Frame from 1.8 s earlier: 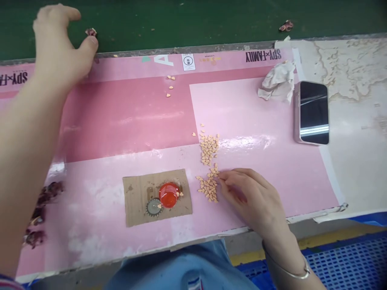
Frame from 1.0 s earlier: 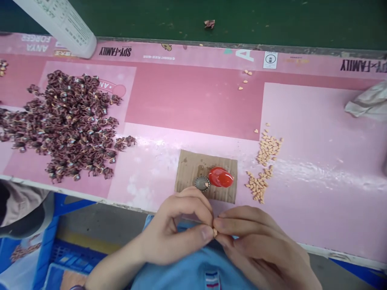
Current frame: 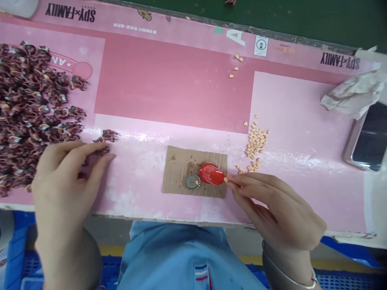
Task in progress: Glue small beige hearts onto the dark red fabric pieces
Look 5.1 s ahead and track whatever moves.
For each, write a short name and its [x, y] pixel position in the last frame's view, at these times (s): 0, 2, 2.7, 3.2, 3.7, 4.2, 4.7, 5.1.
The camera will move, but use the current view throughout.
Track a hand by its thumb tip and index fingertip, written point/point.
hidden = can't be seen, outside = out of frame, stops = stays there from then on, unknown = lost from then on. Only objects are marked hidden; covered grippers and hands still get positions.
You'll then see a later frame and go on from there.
dark red fabric piece: [100, 150] [188, 215] [185, 106] outside stops
dark red fabric piece: [109, 135] [109, 135] [109, 135] [109, 135] [109, 135] [109, 135] [109, 135] [121, 148]
small beige heart: [226, 180] [197, 210] hidden hidden hidden hidden hidden hidden
small beige heart: hidden hidden hidden hidden [240, 184] [205, 211] [231, 181] [226, 178]
left hand: [108, 151]/[103, 142] [184, 191]/[195, 186] unknown
right hand: [235, 181]/[232, 196] [217, 219]/[208, 228] [263, 167]/[269, 167] [263, 168]/[270, 176] [237, 189]/[260, 207] [212, 204]/[211, 212] [234, 181]/[231, 189] [231, 175]/[229, 185]

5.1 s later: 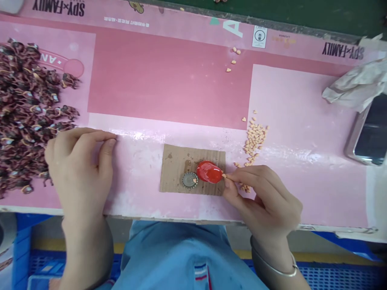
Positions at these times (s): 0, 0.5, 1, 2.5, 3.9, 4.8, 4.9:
dark red fabric piece: [116, 145] [139, 172] [186, 226] [156, 62] outside stops
small beige heart: [224, 176] [227, 177] [211, 229] hidden hidden hidden hidden
small beige heart: hidden hidden hidden hidden [203, 244] [226, 179] [224, 175]
left hand: [114, 141]/[114, 139] [121, 146]/[122, 144] [184, 220]/[201, 204] [160, 34]/[154, 29] [207, 237]/[189, 263] [79, 183]/[71, 170] [81, 185]/[76, 172]
right hand: [229, 173]/[226, 183] [230, 175]/[229, 186] [217, 210]/[213, 238] [258, 175]/[254, 175] [213, 233]/[204, 242] [230, 179]/[220, 185] [231, 174]/[221, 180]

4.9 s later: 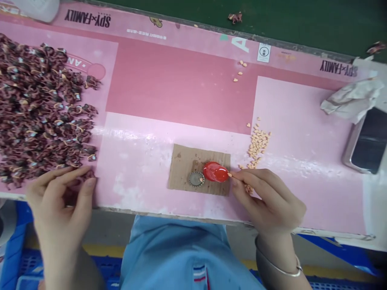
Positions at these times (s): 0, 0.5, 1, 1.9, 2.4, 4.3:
dark red fabric piece: [85, 177] [95, 184] [113, 179] hidden [213, 190] outside
small beige heart: [230, 175] [232, 174] [231, 174] [212, 207] [208, 196] hidden
left hand: [92, 179]/[88, 166] [103, 185]/[91, 178] [116, 184]/[108, 183] [197, 190]/[192, 194] [192, 191]/[199, 199] unknown
right hand: [236, 175]/[227, 179] [237, 175]/[230, 181] [236, 176]/[230, 180] [220, 196]/[211, 210] [217, 196]/[205, 197] [267, 161]/[258, 166]

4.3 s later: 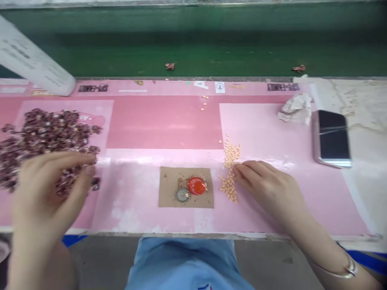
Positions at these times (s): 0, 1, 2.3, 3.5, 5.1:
dark red fabric piece: hidden hidden hidden [162, 218] [135, 58]
small beige heart: hidden [190, 232] [212, 197] [183, 219] hidden
pile of dark red fabric pieces: [51, 141] [51, 141] [51, 141] [51, 141] [54, 163]
right hand: [241, 171]/[238, 176] [195, 227]/[191, 234] [214, 195]/[207, 203] [191, 226]/[181, 221] unknown

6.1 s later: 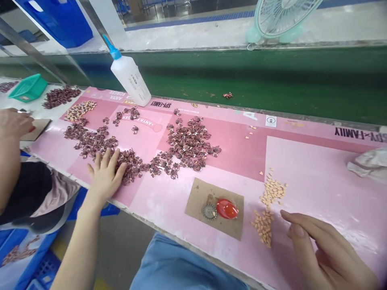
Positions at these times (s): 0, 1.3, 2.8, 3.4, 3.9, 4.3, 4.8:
dark red fabric piece: hidden hidden [189, 189] [194, 198] [207, 217] [210, 220] [232, 137]
small beige heart: hidden hidden [240, 214] [240, 213] [218, 239] [212, 235] hidden
pile of dark red fabric pieces: [178, 149] [169, 165] stops
left hand: [122, 159]/[118, 146] [160, 230]/[172, 212] [178, 196]/[184, 190] [184, 213]/[193, 205] [201, 224]/[210, 223] [202, 226]/[213, 224] [213, 143]/[219, 141]
right hand: [290, 225]/[282, 221] [273, 248]/[268, 251] [246, 215]/[242, 219] [245, 215]/[241, 219] [224, 233]/[219, 241] [219, 235]/[210, 235] [300, 229]/[297, 215]

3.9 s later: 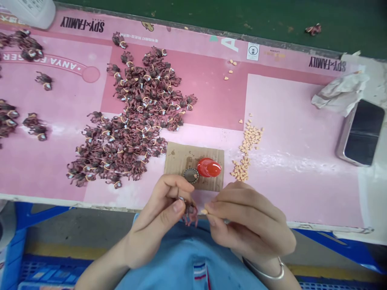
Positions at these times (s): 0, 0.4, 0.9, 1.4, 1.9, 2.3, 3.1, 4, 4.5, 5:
dark red fabric piece: hidden [195, 206] [224, 24] outside outside stops
dark red fabric piece: hidden hidden hidden hidden hidden hidden hidden hidden [185, 202] [176, 187]
small beige heart: [204, 212] [196, 207] hidden hidden hidden hidden hidden hidden hidden hidden
small beige heart: hidden hidden hidden hidden hidden hidden [251, 187] [197, 206] [226, 172] [222, 170]
pile of dark red fabric pieces: [134, 117] [134, 117] [134, 117] [134, 117] [134, 117] [115, 124] [112, 124] stops
left hand: [181, 201]/[192, 196] [183, 201]/[196, 195] [183, 84]/[191, 84] [190, 7]/[189, 2] [174, 109]/[180, 95] [151, 96]/[150, 88] [152, 110]/[146, 103] [187, 201]/[197, 209] [180, 202]/[194, 200] [175, 193]/[175, 194]
right hand: [211, 201]/[207, 214] [203, 203]/[193, 207] [276, 168]/[280, 156] [276, 167]/[270, 160] [284, 170]/[274, 164] [255, 179]/[251, 179] [259, 184]/[256, 192] [204, 199]/[200, 210] [231, 171]/[227, 179] [229, 171]/[222, 177]

